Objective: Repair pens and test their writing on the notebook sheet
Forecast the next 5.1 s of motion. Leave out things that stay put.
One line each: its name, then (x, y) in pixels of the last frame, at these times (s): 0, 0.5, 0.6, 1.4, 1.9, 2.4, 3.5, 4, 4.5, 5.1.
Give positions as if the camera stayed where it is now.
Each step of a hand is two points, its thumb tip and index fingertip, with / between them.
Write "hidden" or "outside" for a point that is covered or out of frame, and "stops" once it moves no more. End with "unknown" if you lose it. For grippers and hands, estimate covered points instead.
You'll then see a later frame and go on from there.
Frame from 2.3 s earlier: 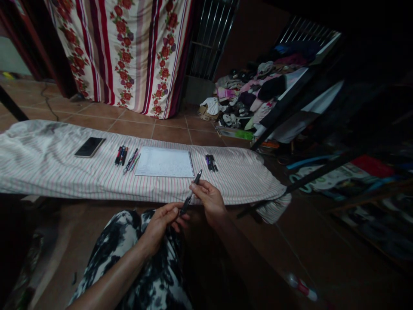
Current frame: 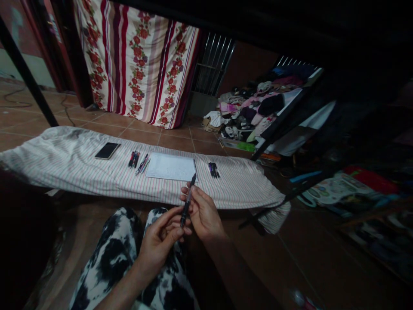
black pen: (188, 201) (190, 213) (190, 212) (186, 210) (190, 207) (207, 192) (169, 158) (168, 159) stops
left hand: (184, 227)/(184, 208) (183, 242)/(182, 220) (186, 240)/(184, 220) (186, 234)/(188, 226) (193, 220)/(194, 231) (190, 197)/(191, 207) (159, 173)/(160, 170) stops
right hand: (190, 186)/(189, 187) (194, 196)/(190, 195) (194, 196)/(189, 194) (187, 201)/(183, 193) (191, 212)/(183, 200) (201, 189)/(199, 182) (160, 155)/(162, 156) (159, 157)/(160, 160) stops

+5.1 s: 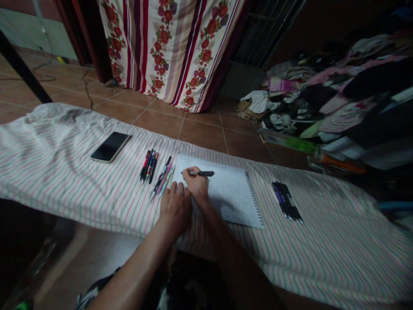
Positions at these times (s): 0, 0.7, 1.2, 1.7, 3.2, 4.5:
black pen: (199, 173) (201, 174) (201, 173) (203, 174) (309, 191) (293, 200)
left hand: (188, 201)/(189, 195) (187, 201)/(189, 194) (187, 201)/(188, 195) (187, 201)/(188, 194) (203, 209)/(201, 203) (212, 213)/(209, 207)
right hand: (185, 171)/(185, 173) (187, 171)/(187, 174) (186, 171)/(187, 174) (188, 169)/(188, 172) (292, 199)/(292, 199) (283, 203)/(284, 203)

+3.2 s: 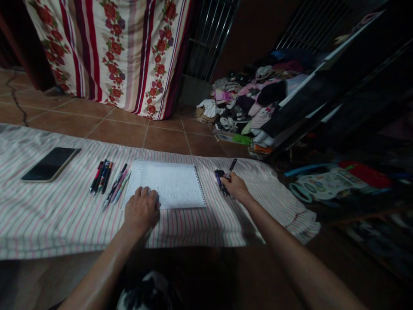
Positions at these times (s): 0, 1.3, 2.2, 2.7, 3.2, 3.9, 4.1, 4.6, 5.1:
black pen: (230, 171) (225, 180) (224, 178) (222, 181) stops
left hand: (155, 202)/(155, 198) (163, 204)/(162, 199) (162, 204)/(161, 201) (153, 202)/(150, 201) (132, 199)/(131, 198) (99, 201)/(104, 199) (99, 202)/(104, 201) stops
right hand: (222, 179)/(223, 179) (220, 183)/(222, 183) (219, 185)/(219, 184) (224, 179)/(222, 177) (165, 185)/(162, 186) (115, 181)/(111, 182) (112, 180)/(109, 180) (111, 179)/(109, 181) (109, 180)/(108, 182)

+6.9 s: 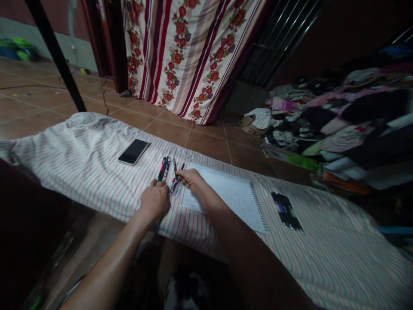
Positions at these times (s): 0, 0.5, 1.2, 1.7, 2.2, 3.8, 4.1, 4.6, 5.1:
black and clear pen: (175, 169) (174, 172) (173, 172) (175, 174) (186, 179) (223, 200) (225, 201) stops
left hand: (165, 194)/(169, 195) (166, 192)/(169, 195) (169, 184)/(171, 184) (176, 177)/(178, 182) (185, 183)/(188, 186) (218, 203)/(218, 208) stops
right hand: (177, 173)/(179, 176) (175, 176)/(177, 178) (174, 175)/(177, 179) (177, 179)/(181, 185) (190, 190)/(190, 195) unknown

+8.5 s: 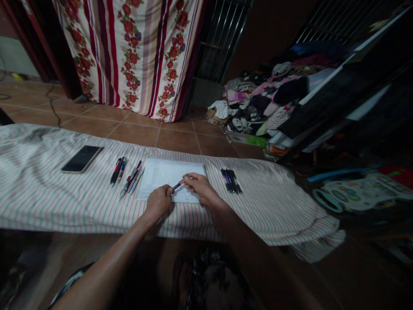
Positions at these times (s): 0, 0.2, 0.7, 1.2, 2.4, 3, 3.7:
black and clear pen: (176, 187) (176, 186) (176, 188) (175, 189) (171, 192) (171, 193) (169, 196)
left hand: (170, 189)/(173, 194) (170, 189)/(172, 194) (171, 191)/(175, 191) (181, 190)/(181, 190) (175, 190)/(176, 196) (175, 191)/(176, 196) (177, 193)/(176, 200)
right hand: (184, 178)/(182, 179) (185, 180)/(183, 176) (190, 178)/(188, 175) (187, 179)/(185, 176) (194, 179)/(195, 178) (198, 184)/(197, 182) (198, 189)/(195, 186)

